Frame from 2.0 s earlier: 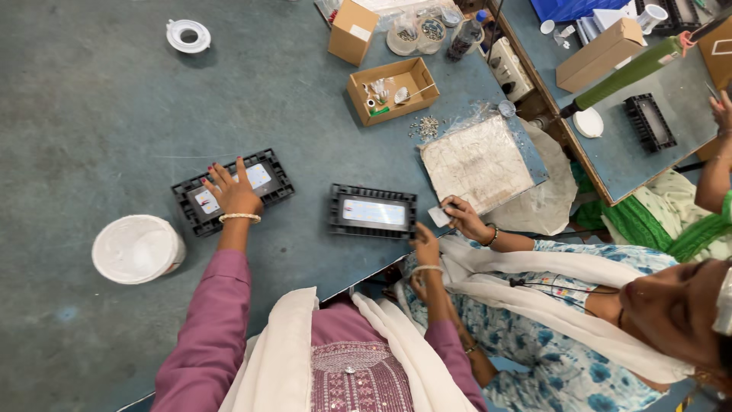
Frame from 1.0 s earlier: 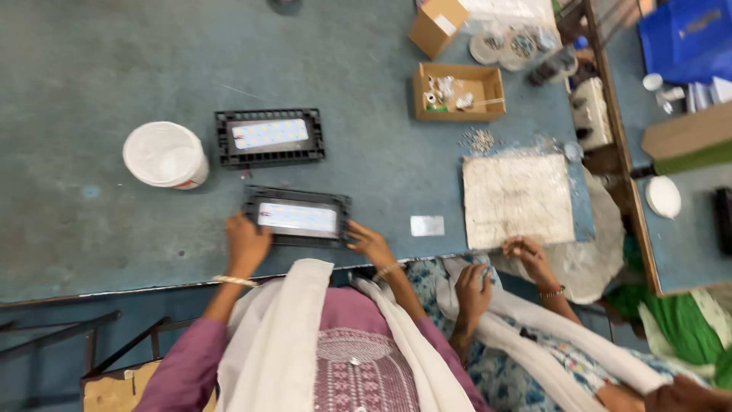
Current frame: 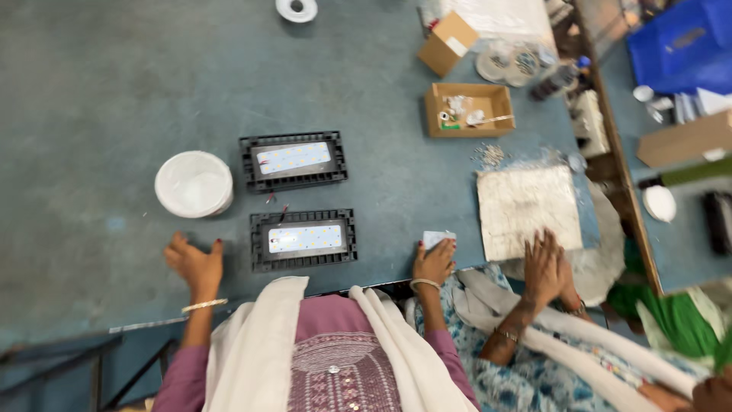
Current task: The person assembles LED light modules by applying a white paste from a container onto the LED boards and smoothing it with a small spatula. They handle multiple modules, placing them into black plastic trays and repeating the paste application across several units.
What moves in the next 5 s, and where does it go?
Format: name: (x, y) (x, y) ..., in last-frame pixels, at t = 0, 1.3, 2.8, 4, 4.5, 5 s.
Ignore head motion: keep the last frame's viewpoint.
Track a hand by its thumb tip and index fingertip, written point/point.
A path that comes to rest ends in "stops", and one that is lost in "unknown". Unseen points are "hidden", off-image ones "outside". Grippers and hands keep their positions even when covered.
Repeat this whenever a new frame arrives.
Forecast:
white paste tub: (193, 184) (188, 188) (140, 218) (135, 204) (157, 188) (103, 174)
flat metal spatula: (439, 240) (338, 276) hidden outside outside outside
left hand: (218, 243)/(177, 231) (216, 214)/(156, 184) (147, 243)/(124, 190) (147, 243)/(125, 184) (159, 224)/(124, 181) (233, 251)/(238, 244)
right hand: (422, 240)/(450, 235) (378, 279)/(391, 257) (186, 217)/(178, 217) (179, 185)/(178, 180) (193, 189)/(182, 181) (176, 160)/(164, 149)

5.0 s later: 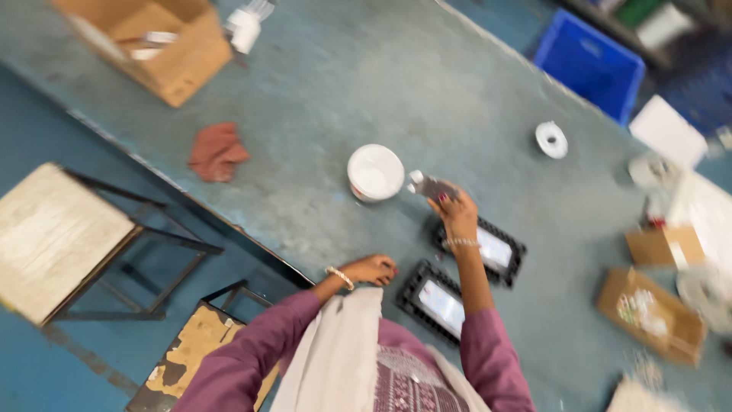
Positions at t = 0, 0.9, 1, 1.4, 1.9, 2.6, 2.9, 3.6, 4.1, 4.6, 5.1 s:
black plastic light housing: (438, 303) (436, 259) (441, 249) (454, 237) (453, 238) (445, 242) stops
flat metal spatula: (431, 188) (529, 260) (529, 261) (528, 263) (525, 264) (470, 246) (457, 238) (443, 231) (447, 232) (440, 229) (441, 228)
white LED board: (441, 304) (436, 258) (442, 248) (455, 239) (452, 238) (457, 200) (454, 198) stops
left hand: (394, 274)/(396, 270) (417, 217)/(416, 215) (422, 207)/(422, 206) (465, 256)/(461, 212) (464, 268)/(459, 229) (456, 202)/(449, 185) (453, 202)/(446, 183) (451, 203)/(443, 181) stops
right hand: (445, 197)/(442, 185) (534, 269)/(537, 258) (534, 272)/(537, 261) (533, 273)/(536, 263) (531, 275)/(534, 264) (480, 253)/(479, 243) (461, 244)/(462, 234) (429, 248)/(435, 232) (446, 240)/(446, 229) (445, 242)/(438, 227) (455, 235)/(441, 225)

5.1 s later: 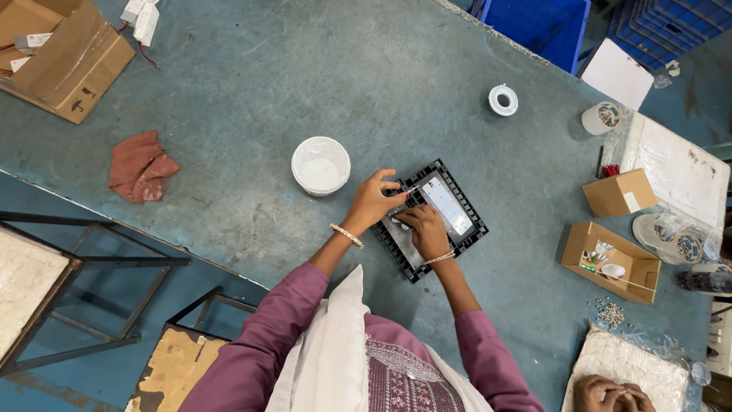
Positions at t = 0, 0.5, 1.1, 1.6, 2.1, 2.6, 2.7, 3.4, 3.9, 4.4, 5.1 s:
flat metal spatula: (400, 221) (400, 222) (406, 231) (406, 235) (422, 255) (420, 254) (420, 256) (439, 254) (435, 248) stops
left hand: (406, 196)/(392, 171) (406, 196)/(392, 171) (406, 197)/(391, 172) (405, 196)/(390, 172) (406, 198)/(392, 174) (405, 200)/(392, 177) (405, 200)/(391, 176) (409, 199)/(404, 187) stops
right hand: (415, 226)/(399, 217) (417, 226)/(398, 218) (423, 240)/(406, 230) (423, 247)/(407, 234) (437, 268)/(421, 255) (436, 268)/(420, 254) (435, 270)/(420, 257) (440, 252)/(439, 260) (431, 246)/(433, 256) (412, 236)/(413, 242) (433, 248)/(434, 258)

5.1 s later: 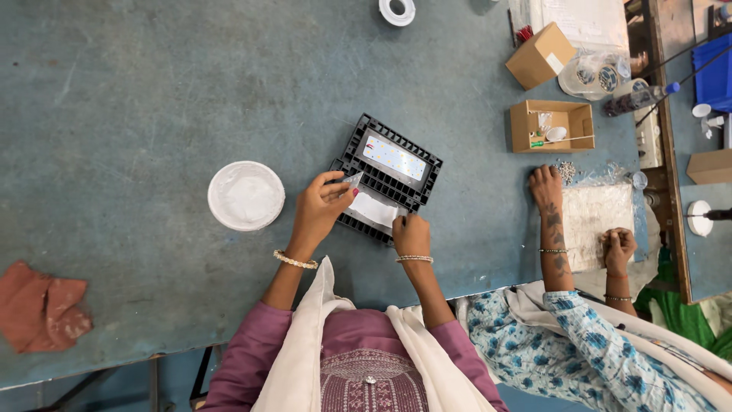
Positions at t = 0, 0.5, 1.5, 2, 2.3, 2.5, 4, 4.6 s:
flat metal spatula: (401, 215) (389, 211) (360, 202) (367, 211) (359, 207) (379, 218) (263, 196) (253, 202)
white LED board: (350, 182) (348, 182) (350, 183) (351, 185) (352, 184) (353, 186) hidden (382, 200)
left hand: (352, 193)/(342, 173) (352, 193)/(340, 173) (351, 193)/(341, 174) (350, 196)/(339, 178) (353, 194)/(340, 175) (354, 195)/(342, 177) (388, 217)/(381, 200) (387, 217)/(373, 192)
right hand: (400, 217)/(405, 225) (370, 207)/(374, 215) (372, 214)/(353, 202) (382, 222)/(366, 212) (373, 213)/(357, 205) (395, 230)/(379, 218) (268, 193)/(253, 191) (262, 202)/(253, 193)

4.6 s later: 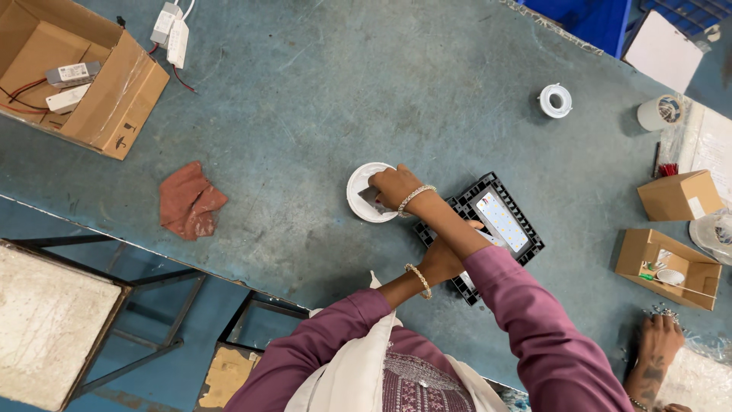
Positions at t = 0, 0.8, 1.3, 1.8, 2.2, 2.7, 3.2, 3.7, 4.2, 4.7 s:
flat metal spatula: (373, 198) (501, 164) (457, 236) (453, 231) (455, 225) (453, 232) (449, 231) (454, 232) (450, 227) (444, 226)
white LED board: (486, 237) (465, 229) (470, 217) (476, 222) (480, 220) (478, 219) stops
left hand: (486, 253)/(480, 227) (472, 235)/(467, 219) (466, 216)/(465, 199) (471, 224)/(468, 209) (475, 222)/(472, 211) (474, 222)/(470, 211) (473, 222)/(470, 215) stops
right hand: (380, 201)/(375, 192) (513, 170)/(525, 155) (464, 244)/(463, 233) (454, 238)/(453, 225) (453, 227)/(442, 224) (456, 231)/(449, 244) (450, 230)/(446, 241) (458, 234)/(450, 238) (451, 228)/(444, 237) (446, 227)/(440, 236)

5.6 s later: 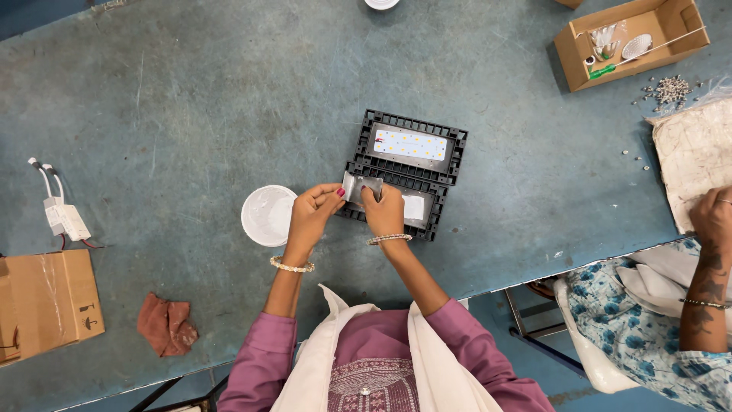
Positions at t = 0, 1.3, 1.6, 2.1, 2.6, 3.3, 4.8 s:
flat metal spatula: (366, 189) (372, 193) (369, 193) (373, 192) (363, 192) (378, 199) (339, 214)
left hand: (340, 193)/(344, 188) (339, 192)/(351, 173) (341, 186)/(351, 171) (345, 190)/(354, 176) (343, 184)/(351, 176) (339, 182)/(342, 171) (332, 184)/(335, 172)
right hand: (366, 187)/(363, 196) (376, 192)/(368, 191) (370, 193)/(363, 193) (376, 190)/(369, 196) (359, 193)/(352, 191) (385, 203)/(377, 196) (333, 234)/(343, 207)

